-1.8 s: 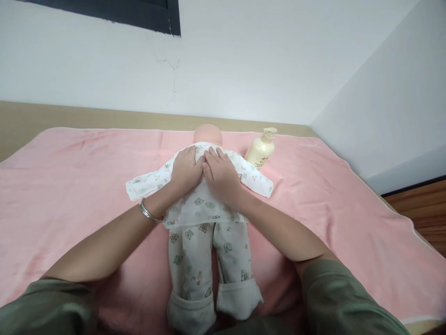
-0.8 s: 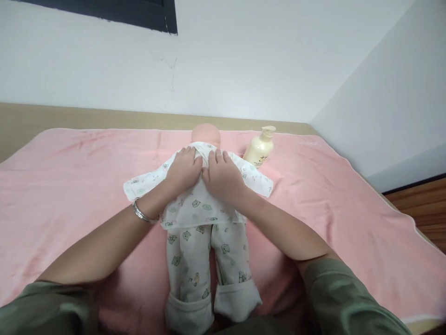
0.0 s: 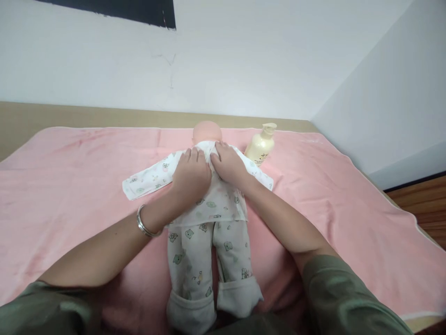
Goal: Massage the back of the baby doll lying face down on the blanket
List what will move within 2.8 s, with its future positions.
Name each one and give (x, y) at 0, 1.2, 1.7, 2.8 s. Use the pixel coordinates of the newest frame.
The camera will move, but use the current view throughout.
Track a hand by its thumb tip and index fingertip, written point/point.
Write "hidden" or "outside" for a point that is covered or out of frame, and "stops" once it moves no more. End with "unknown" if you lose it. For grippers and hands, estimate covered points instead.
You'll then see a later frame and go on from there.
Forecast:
left hand: (206, 163)/(206, 158) (199, 154)/(202, 157) (201, 160)/(202, 167) (200, 158)/(202, 160)
right hand: (213, 154)/(212, 147) (208, 166)/(208, 153) (209, 160)/(211, 151) (209, 159)/(210, 148)

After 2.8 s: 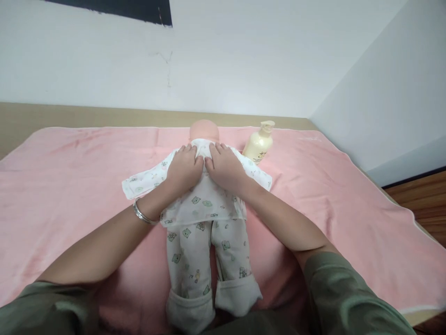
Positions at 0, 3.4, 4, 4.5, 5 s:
left hand: (198, 156)/(200, 158) (199, 152)/(197, 148) stops

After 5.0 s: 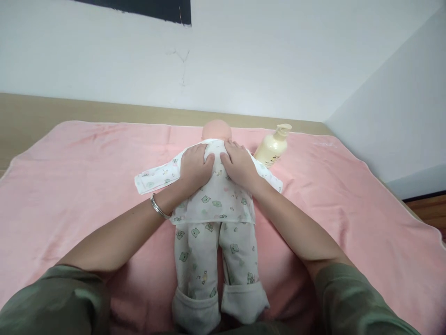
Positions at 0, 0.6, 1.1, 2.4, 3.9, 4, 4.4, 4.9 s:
left hand: (210, 153)/(209, 148) (213, 159)/(215, 159) (214, 160)/(213, 166) (211, 157)/(211, 162) (210, 155)/(212, 159) unknown
right hand: (222, 154)/(221, 143) (220, 156)/(219, 146) (221, 152)/(222, 146) (220, 152)/(222, 147) (223, 156)/(215, 137) (223, 157)/(215, 142) (225, 156)/(217, 141) (287, 112)/(281, 92)

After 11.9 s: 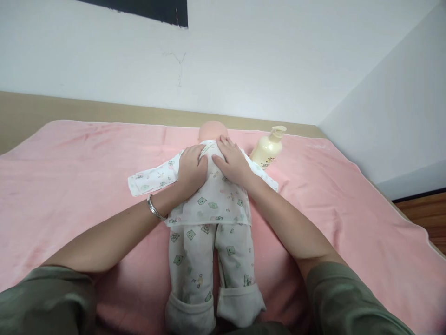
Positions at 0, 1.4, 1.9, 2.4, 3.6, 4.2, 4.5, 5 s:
left hand: (203, 156)/(210, 152) (211, 159)/(211, 165) (210, 155)/(208, 161) (211, 156)/(210, 158) (201, 154)/(206, 153) (205, 150)/(207, 152) (213, 160)/(212, 155) (209, 156)/(209, 157)
right hand: (213, 155)/(215, 139) (217, 155)/(216, 147) (218, 156)/(217, 155) (219, 153)/(219, 158) (212, 164)/(211, 154) (214, 161)/(213, 157) (218, 150)/(219, 150) (217, 158)/(215, 153)

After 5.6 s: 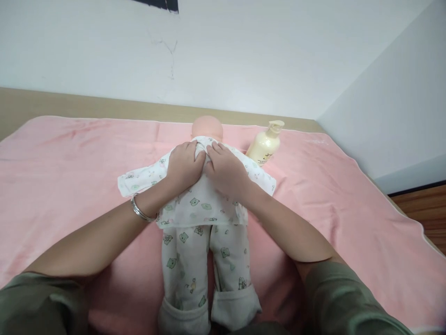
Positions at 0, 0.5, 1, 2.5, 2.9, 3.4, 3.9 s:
left hand: (200, 150)/(200, 152) (201, 150)/(201, 149) (199, 149)/(200, 150) (208, 160)/(206, 156) (204, 156)/(206, 151) (204, 155)/(204, 151) (196, 150)/(202, 153)
right hand: (209, 159)/(205, 149) (210, 152)/(211, 146) (207, 158)/(208, 154) (212, 149)/(215, 146) (211, 151)/(211, 143) (210, 154)/(207, 143) (203, 168)/(199, 148)

